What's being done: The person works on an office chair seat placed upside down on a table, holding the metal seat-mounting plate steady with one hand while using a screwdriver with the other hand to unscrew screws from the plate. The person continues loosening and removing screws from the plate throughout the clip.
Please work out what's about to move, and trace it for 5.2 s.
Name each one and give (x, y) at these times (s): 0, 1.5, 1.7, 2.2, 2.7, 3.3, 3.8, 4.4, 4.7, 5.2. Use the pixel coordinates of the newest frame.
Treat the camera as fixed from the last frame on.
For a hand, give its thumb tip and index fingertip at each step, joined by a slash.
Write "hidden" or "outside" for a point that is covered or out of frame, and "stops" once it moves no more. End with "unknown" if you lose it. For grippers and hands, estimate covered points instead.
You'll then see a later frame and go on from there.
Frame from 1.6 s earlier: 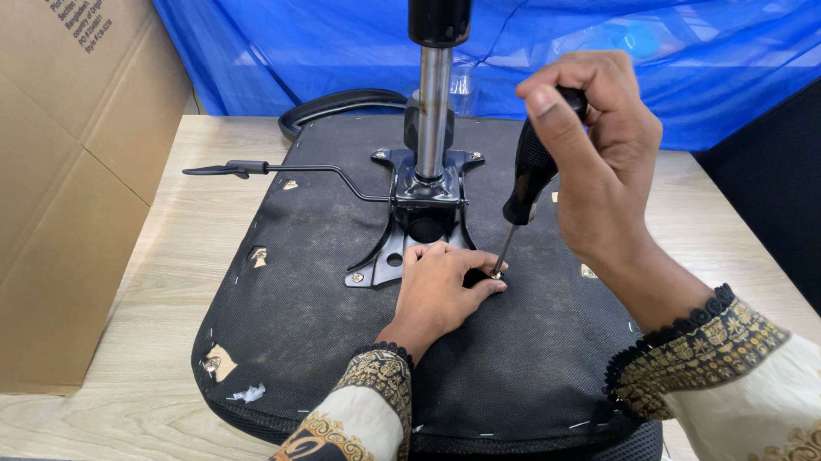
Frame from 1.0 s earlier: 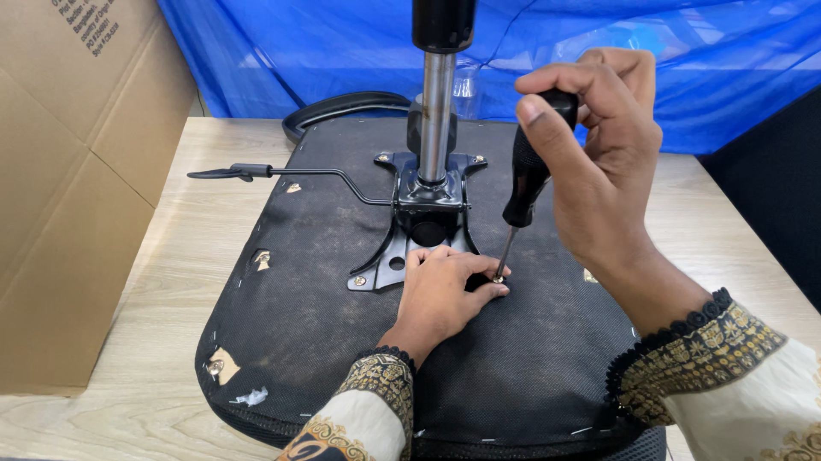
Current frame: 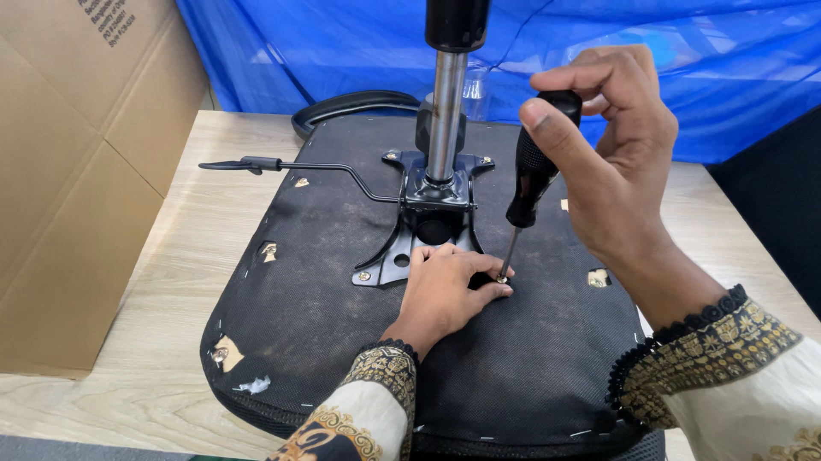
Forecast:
black-handled screwdriver: (531, 183) (557, 193) (557, 183) (543, 182) (543, 176) (532, 174) (538, 176) (543, 180) stops
right hand: (528, 106)/(542, 87) (591, 107)/(569, 97) (586, 106)/(563, 80) (577, 84)/(554, 73) (560, 83)/(533, 91) (570, 74)/(538, 73) (579, 95)/(547, 83) (592, 99)/(553, 86) (535, 91)/(534, 77) (566, 112)/(557, 96)

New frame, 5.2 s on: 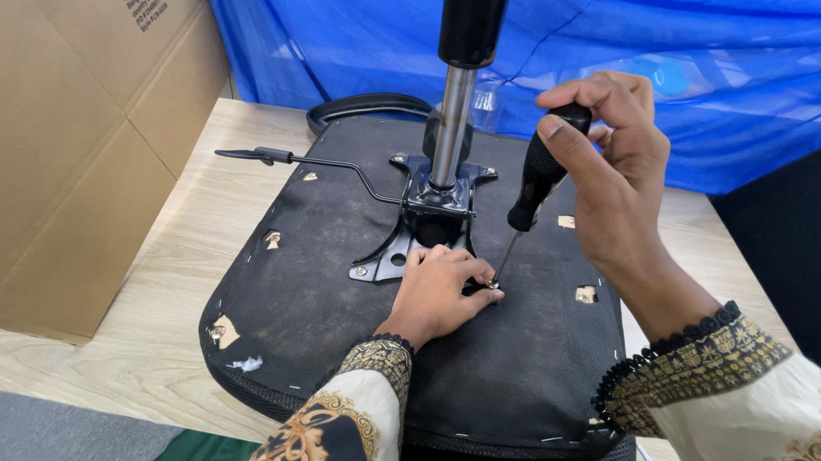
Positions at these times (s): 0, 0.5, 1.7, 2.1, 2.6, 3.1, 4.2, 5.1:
black-handled screwdriver: (534, 192) (532, 186) (514, 167) (512, 173) (511, 172) (516, 171) (534, 172) (531, 173)
small brass-coloured screw: (493, 286) (490, 284) (487, 275) (487, 276) (490, 270) stops
right hand: (555, 131)/(548, 115) (575, 113)/(549, 95) (541, 86)/(526, 76) (546, 92)/(523, 78) (528, 105)/(516, 87) (515, 97)/(517, 94) (594, 95)/(549, 97) (526, 117)/(536, 108)

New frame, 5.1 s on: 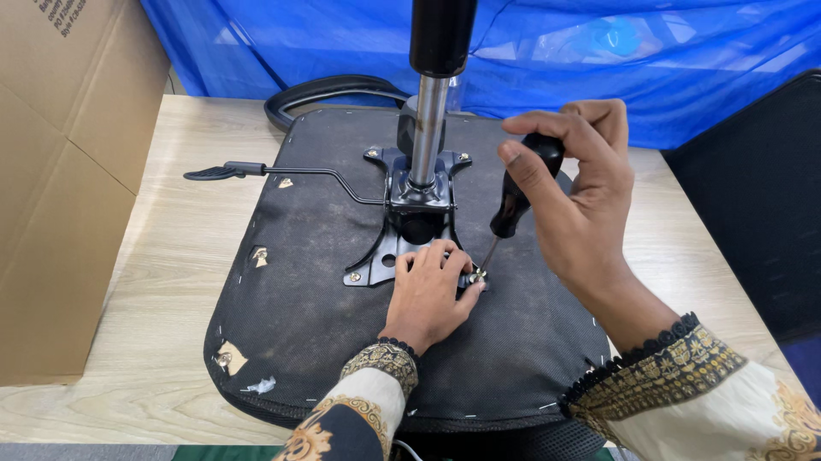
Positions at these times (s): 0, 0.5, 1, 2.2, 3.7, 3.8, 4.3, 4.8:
right hand: (507, 154)/(513, 140) (542, 118)/(526, 135) (581, 137)/(543, 124) (571, 125)/(558, 113) (517, 135)/(528, 143) (533, 133)/(504, 145) (509, 147)/(540, 144) (548, 133)/(550, 102)

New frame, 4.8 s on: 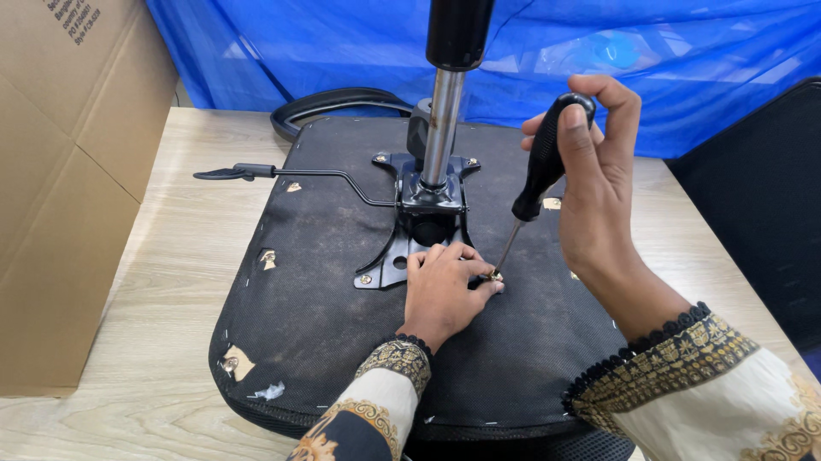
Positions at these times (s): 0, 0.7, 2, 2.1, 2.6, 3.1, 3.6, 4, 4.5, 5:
black-handled screwdriver: (536, 183) (532, 182) (544, 189) (543, 189) (543, 189) (539, 187) (552, 186) (547, 185) (537, 186) (538, 185)
small brass-coloured screw: (495, 277) (494, 275) (505, 274) stops
left hand: (500, 289)/(491, 274) (502, 288)/(491, 277) (502, 287)/(496, 274) (502, 287)/(497, 272) (502, 290)/(494, 284) (507, 288)/(503, 277) (501, 291)/(496, 280) (501, 291)/(498, 278) (497, 292)/(503, 288) (512, 291)/(497, 290)
right hand: (574, 112)/(574, 85) (575, 119)/(573, 93) (581, 139)/(569, 106) (571, 136)/(559, 105) (578, 134)/(552, 106) (557, 129)/(539, 99) (547, 126)/(576, 95) (554, 121)/(563, 98) (545, 129)/(544, 102) (575, 118)/(544, 93)

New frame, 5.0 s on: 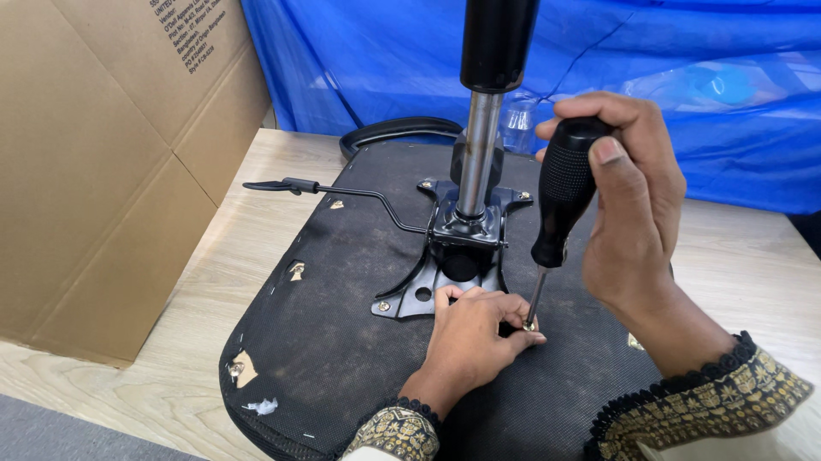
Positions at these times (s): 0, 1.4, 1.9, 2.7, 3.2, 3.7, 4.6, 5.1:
right hand: (605, 139)/(572, 110) (545, 153)/(540, 138) (581, 137)/(541, 130) (598, 132)/(576, 122) (581, 136)/(571, 128) (626, 132)/(576, 129) (572, 140)/(565, 130) (563, 148)/(564, 132)

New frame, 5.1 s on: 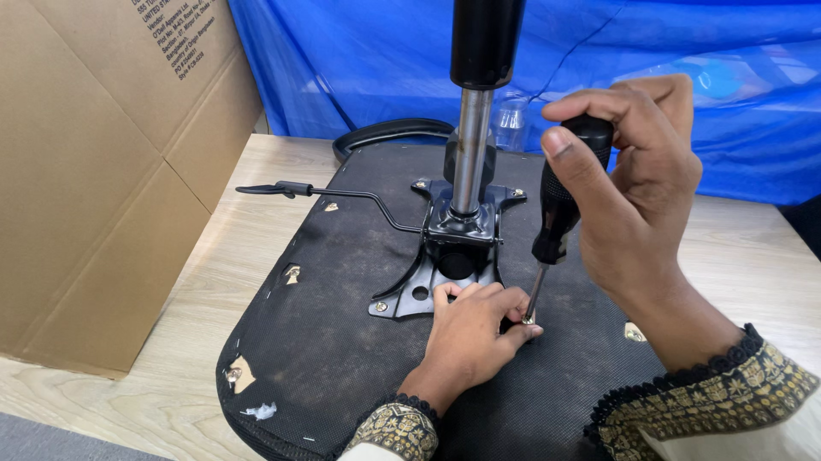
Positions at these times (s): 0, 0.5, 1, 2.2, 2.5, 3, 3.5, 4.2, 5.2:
left hand: (538, 332)/(518, 326) (534, 329)/(530, 323) (539, 334)/(531, 334) (540, 333)/(527, 331) (544, 334)/(526, 330) (549, 339)/(528, 333) (546, 336)/(530, 332) (546, 340)/(535, 330) (548, 339)/(535, 340)
right hand: (553, 139)/(554, 124) (545, 138)/(550, 120) (564, 124)/(545, 118) (573, 132)/(566, 118) (576, 135)/(598, 84) (555, 143)/(572, 118) (595, 138)/(579, 101) (578, 145)/(589, 116) (540, 149)/(558, 121)

